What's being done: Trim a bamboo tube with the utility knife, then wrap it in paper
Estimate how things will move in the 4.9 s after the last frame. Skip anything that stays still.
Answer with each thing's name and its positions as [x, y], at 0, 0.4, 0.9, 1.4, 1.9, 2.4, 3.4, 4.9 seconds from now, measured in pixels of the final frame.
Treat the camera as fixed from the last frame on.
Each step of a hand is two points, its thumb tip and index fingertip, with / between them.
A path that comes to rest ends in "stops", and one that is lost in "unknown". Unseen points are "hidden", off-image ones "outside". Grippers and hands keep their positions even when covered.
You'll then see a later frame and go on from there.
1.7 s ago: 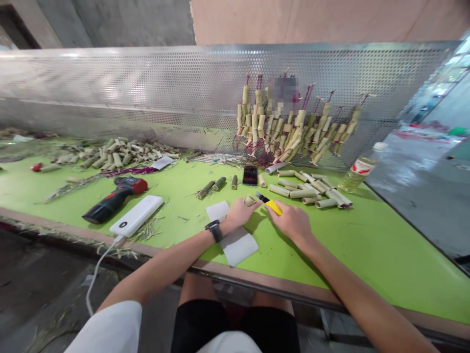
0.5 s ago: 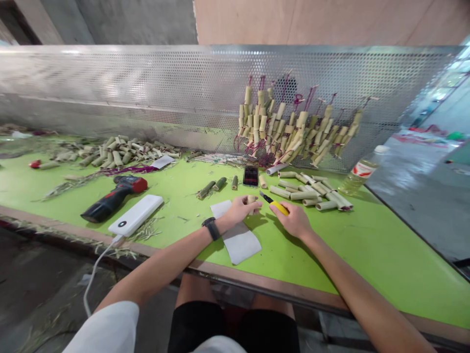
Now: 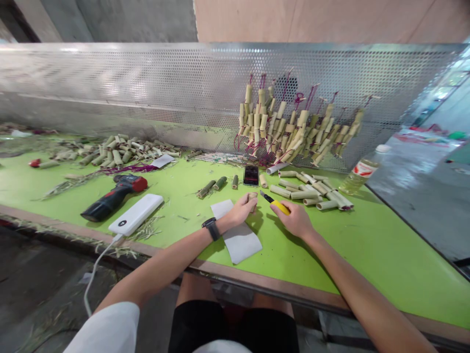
left hand: [261, 197]/[257, 203] [266, 201]/[260, 202] [263, 204]/[258, 204] [270, 211]/[258, 209] [267, 206]/[250, 211] [266, 203]/[253, 208] [261, 211]/[259, 206] [270, 209]/[252, 212]

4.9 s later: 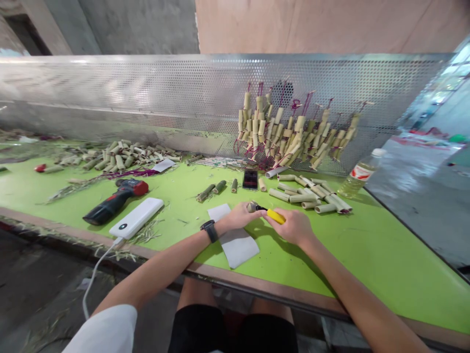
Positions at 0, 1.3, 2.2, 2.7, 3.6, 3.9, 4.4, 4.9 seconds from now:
left hand: [268, 212]/[251, 216] [270, 216]/[258, 220] [268, 213]/[256, 215] [266, 210]/[251, 214] [258, 196]/[252, 204] [251, 193]/[247, 199] [255, 194]/[249, 203] [254, 193]/[244, 202]

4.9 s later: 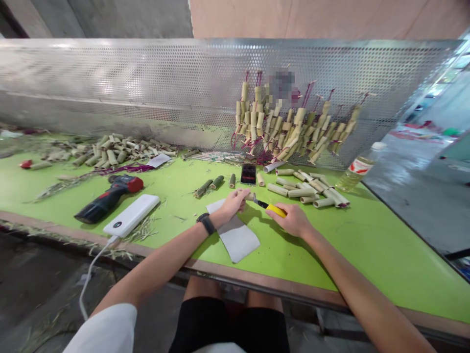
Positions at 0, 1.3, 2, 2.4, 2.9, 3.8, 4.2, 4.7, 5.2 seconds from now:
yellow utility knife: [273, 208] [277, 203] [275, 206] [273, 206] [273, 206] [277, 202] [280, 199] [277, 203] [274, 205]
short bamboo tube: [248, 197] [252, 201] [256, 202] [254, 201] [253, 203] [250, 195] [248, 196] [250, 200] [250, 201]
left hand: [252, 189]/[242, 197] [261, 204]/[261, 197] [261, 206]/[262, 200] [259, 206]/[258, 203] [261, 209]/[258, 211] [253, 189]/[242, 193] [252, 189]/[246, 195] [261, 200]/[254, 200] [261, 202]/[253, 201]
right hand: [267, 211]/[275, 220] [270, 203]/[278, 214] [267, 206]/[274, 214] [266, 207]/[273, 214] [266, 209]/[276, 216] [272, 203]/[272, 208] [275, 200]/[281, 211] [272, 204]/[276, 211] [270, 208]/[274, 213]

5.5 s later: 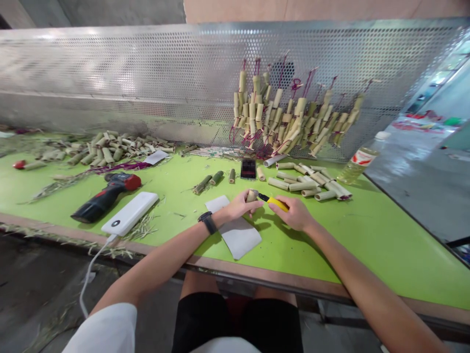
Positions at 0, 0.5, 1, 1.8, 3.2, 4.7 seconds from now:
left hand: [266, 203]/[256, 200] [270, 205]/[255, 205] [267, 204]/[251, 206] [267, 200]/[254, 198] [265, 200]/[244, 203] [267, 202]/[250, 205]
right hand: [269, 205]/[275, 211] [265, 208]/[271, 214] [264, 207]/[266, 204] [266, 205]/[272, 211] [269, 199]/[272, 203] [266, 207]/[270, 214]

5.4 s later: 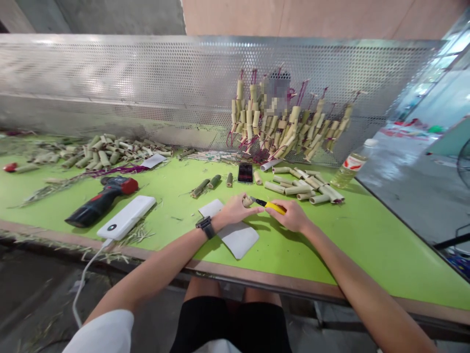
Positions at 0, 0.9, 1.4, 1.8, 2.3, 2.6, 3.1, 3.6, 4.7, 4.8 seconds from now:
left hand: [263, 208]/[247, 205] [262, 204]/[241, 210] [259, 203]/[240, 210] [260, 206]/[245, 205] [256, 206]/[248, 208] [263, 209]/[242, 209] [263, 212]/[241, 211] [263, 209]/[239, 213] stops
right hand: [266, 209]/[268, 213] [263, 211]/[266, 216] [265, 204]/[270, 209] [265, 208]/[269, 213] [266, 210]/[269, 214] [265, 212]/[269, 217] [264, 214]/[272, 221] [264, 213]/[270, 219] [265, 216]/[273, 224] [265, 215]/[273, 224]

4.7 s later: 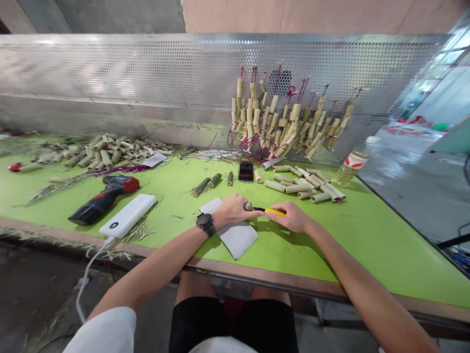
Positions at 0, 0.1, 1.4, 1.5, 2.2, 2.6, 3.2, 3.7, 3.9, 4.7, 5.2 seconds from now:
yellow utility knife: [271, 211] [271, 210] [272, 210] [272, 211] [274, 203] [273, 208] [271, 209] [272, 205] [273, 205] [276, 199] [272, 204]
left hand: [263, 211]/[241, 214] [262, 211]/[240, 214] [263, 212]/[240, 213] [263, 212]/[240, 213] [261, 203]/[239, 209] [262, 211]/[240, 211] [262, 210]/[239, 213] [260, 203]/[240, 211] [262, 208]/[241, 210] [260, 195]/[254, 200] [268, 205]/[256, 204]
right hand: [265, 214]/[273, 222] [265, 214]/[273, 222] [267, 214]/[272, 219] [267, 214]/[272, 220] [269, 207]/[272, 207] [268, 213]/[275, 219] [265, 213]/[271, 218] [266, 209]/[270, 211] [267, 208]/[271, 211] [270, 201]/[272, 205] [265, 208]/[272, 214]

